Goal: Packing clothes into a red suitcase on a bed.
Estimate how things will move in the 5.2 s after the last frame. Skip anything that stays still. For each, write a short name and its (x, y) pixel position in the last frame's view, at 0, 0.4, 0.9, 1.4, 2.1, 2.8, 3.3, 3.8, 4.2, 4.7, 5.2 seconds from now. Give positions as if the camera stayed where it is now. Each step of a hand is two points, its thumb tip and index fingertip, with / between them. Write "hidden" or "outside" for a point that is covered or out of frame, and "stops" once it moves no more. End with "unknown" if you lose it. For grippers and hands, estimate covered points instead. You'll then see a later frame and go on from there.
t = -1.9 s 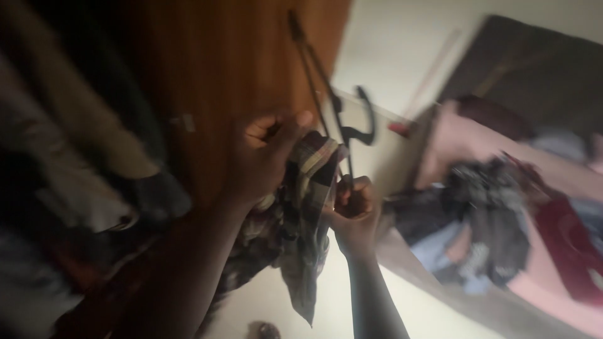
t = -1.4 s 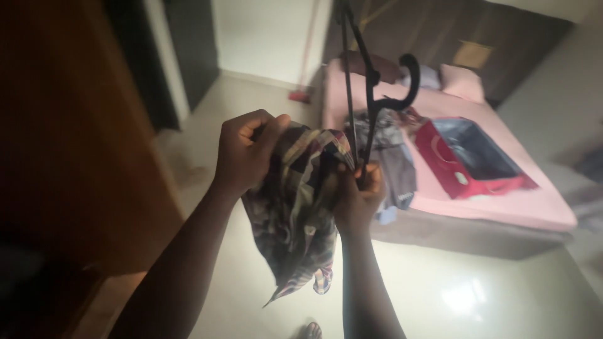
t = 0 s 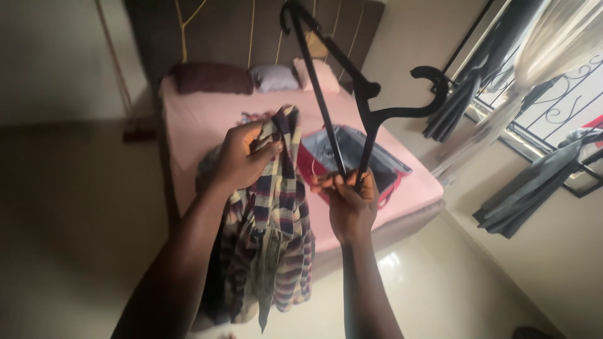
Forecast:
plaid shirt: (269, 221) (255, 203) (265, 210) (262, 208) (262, 209) (256, 219) (256, 219) (256, 219) (256, 219) hidden hidden
black plastic hanger: (349, 104) (323, 82) (293, 129) (291, 98) hidden hidden hidden hidden hidden hidden hidden
left hand: (280, 144)/(283, 126) (246, 90)/(230, 76) (264, 104)/(263, 104) (268, 112)/(267, 115) (268, 130)/(265, 127) (255, 167)/(249, 162) (243, 204)/(235, 197) outside outside unknown
right hand: (340, 179)/(348, 180) (322, 129)/(323, 120) (301, 143)/(297, 145) (297, 106)/(294, 113) (301, 119)/(291, 114) (298, 136)/(286, 129) (285, 163)/(270, 154) (242, 265)/(215, 257) outside outside unknown

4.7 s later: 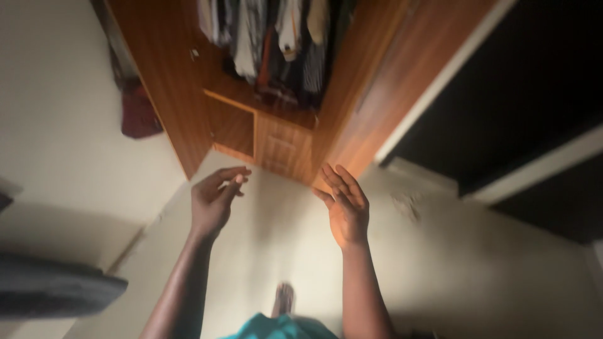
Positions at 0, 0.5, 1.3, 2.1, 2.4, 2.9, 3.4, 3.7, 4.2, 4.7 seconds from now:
wooden drawer: (283, 141) (283, 141) (283, 141) (283, 141) (283, 141) (281, 134) (284, 140) (283, 141) (273, 145) (267, 152)
left hand: (241, 177)/(244, 171) (267, 118)/(267, 115) (243, 40)/(247, 38) (268, 69)/(269, 66) (267, 90)/(268, 89) (265, 119)/(267, 119) (270, 136)/(271, 131) (275, 135)/(270, 132) (265, 149)/(268, 148) (262, 131)/(265, 121)
right hand: (338, 188)/(338, 166) (337, 114)/(335, 97) (283, 47)/(289, 41) (286, 76)/(291, 75) (280, 101)/(282, 99) (277, 122)/(279, 119) (281, 135)/(284, 129) (276, 141)/(281, 137) (264, 155)/(269, 153) (259, 164)/(264, 158)

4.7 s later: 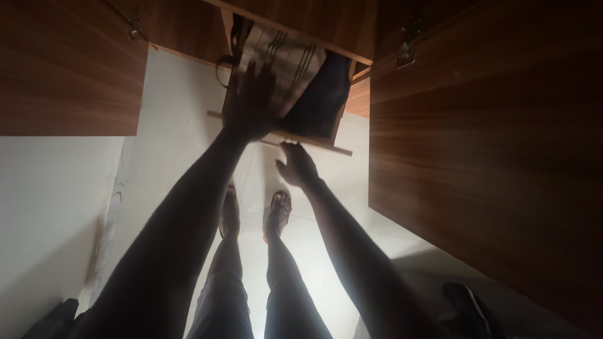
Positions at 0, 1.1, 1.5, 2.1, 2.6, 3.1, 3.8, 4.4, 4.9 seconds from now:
wooden drawer: (285, 121) (277, 143) stops
beige checked fabric bag with black straps: (283, 68) (245, 107) (238, 128) (242, 145) (238, 140) (234, 137) (222, 133) (203, 126) (203, 126)
dark grey garment: (318, 104) (306, 98) (304, 111) (306, 107) (291, 113) (288, 104) (288, 114) (284, 138) (280, 144)
left hand: (282, 102)/(287, 71) (286, 136)/(261, 87) (276, 132)/(267, 105) (263, 135)/(251, 132) (269, 129)/(250, 120) (261, 124)/(240, 103) (277, 121)/(250, 92) (286, 145)/(296, 118) (275, 153)/(269, 123)
right hand: (276, 161)/(281, 142) (278, 125)/(296, 95) (271, 149)/(279, 138) (293, 113)/(296, 105) (294, 131)/(293, 117) (304, 118)/(316, 108) (336, 99)/(315, 102) (296, 114)/(293, 106) (303, 102)/(300, 98)

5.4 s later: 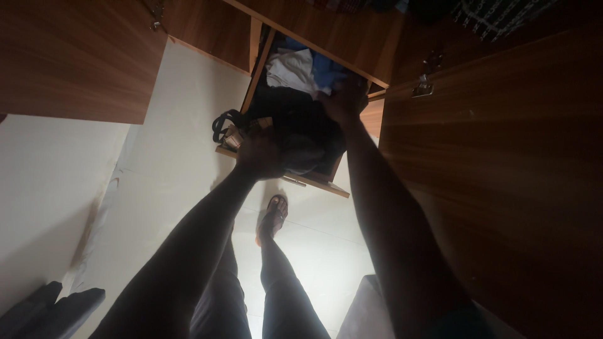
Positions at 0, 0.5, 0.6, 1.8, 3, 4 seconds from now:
dark grey garment: (300, 153) (296, 158) (296, 159) (296, 160) (301, 137) (184, 132)
blue garment: (330, 73) (329, 94) (327, 100) (289, 118) (298, 92) (241, 100)
black garment: hidden hidden hidden (341, 121) (380, 134) (286, 204)
left hand: (281, 162)/(276, 146) (285, 168)/(280, 137) (287, 168)/(285, 137) (279, 165)/(283, 147) (308, 131)/(295, 94) (179, 145)/(177, 126)
right hand: (314, 94)/(332, 80) (338, 115)/(340, 116) (344, 117)/(347, 116) (324, 120)/(332, 109) (374, 167)/(387, 159) (309, 173)/(307, 168)

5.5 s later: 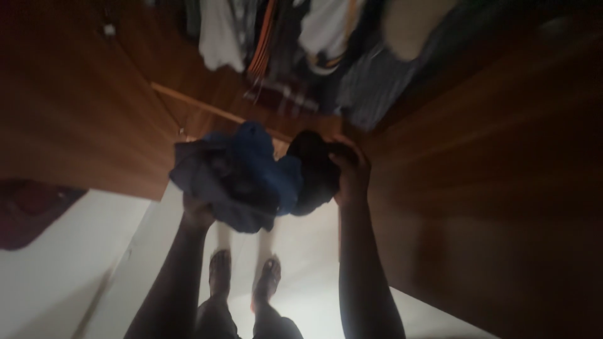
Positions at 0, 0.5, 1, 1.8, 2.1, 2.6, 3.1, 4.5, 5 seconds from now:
dark grey garment: (221, 184) (228, 162) (324, 207) outside outside outside outside outside outside
blue garment: (266, 165) (310, 168) (449, 301) outside hidden hidden outside hidden hidden
black garment: (313, 171) (396, 204) outside hidden hidden hidden outside outside outside
left hand: (210, 193)/(214, 161) (209, 176)/(225, 116) (335, 202)/(354, 170) outside outside outside outside outside outside
right hand: (330, 156)/(335, 135) (436, 189)/(457, 151) outside unknown

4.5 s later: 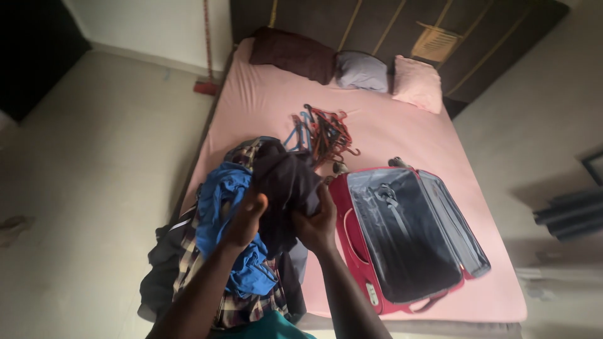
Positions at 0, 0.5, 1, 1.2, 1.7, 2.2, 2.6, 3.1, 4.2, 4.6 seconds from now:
dark grey garment: (287, 193) (322, 81) (263, 113) stops
black garment: (269, 165) (229, 190) (223, 176) (238, 179) (267, 192) (278, 190) (253, 188) (248, 212) (253, 208) (253, 208)
left hand: (261, 197)/(271, 174) (201, 188)/(222, 177) (181, 178)/(214, 169) (185, 174)/(223, 170) (230, 187)/(249, 152) (253, 191)/(251, 180) (225, 185)/(218, 168) (230, 230)/(220, 204) (245, 225)/(245, 218) (265, 228)/(267, 221)
right hand: (295, 210)/(306, 180) (302, 95)/(321, 79) (264, 136)/(274, 123) (267, 161)/(265, 146) (276, 199)/(275, 182) (302, 183)/(304, 173) (284, 191)/(281, 183) (267, 226)/(265, 227) (312, 218)/(310, 203) (338, 233)/(338, 219)

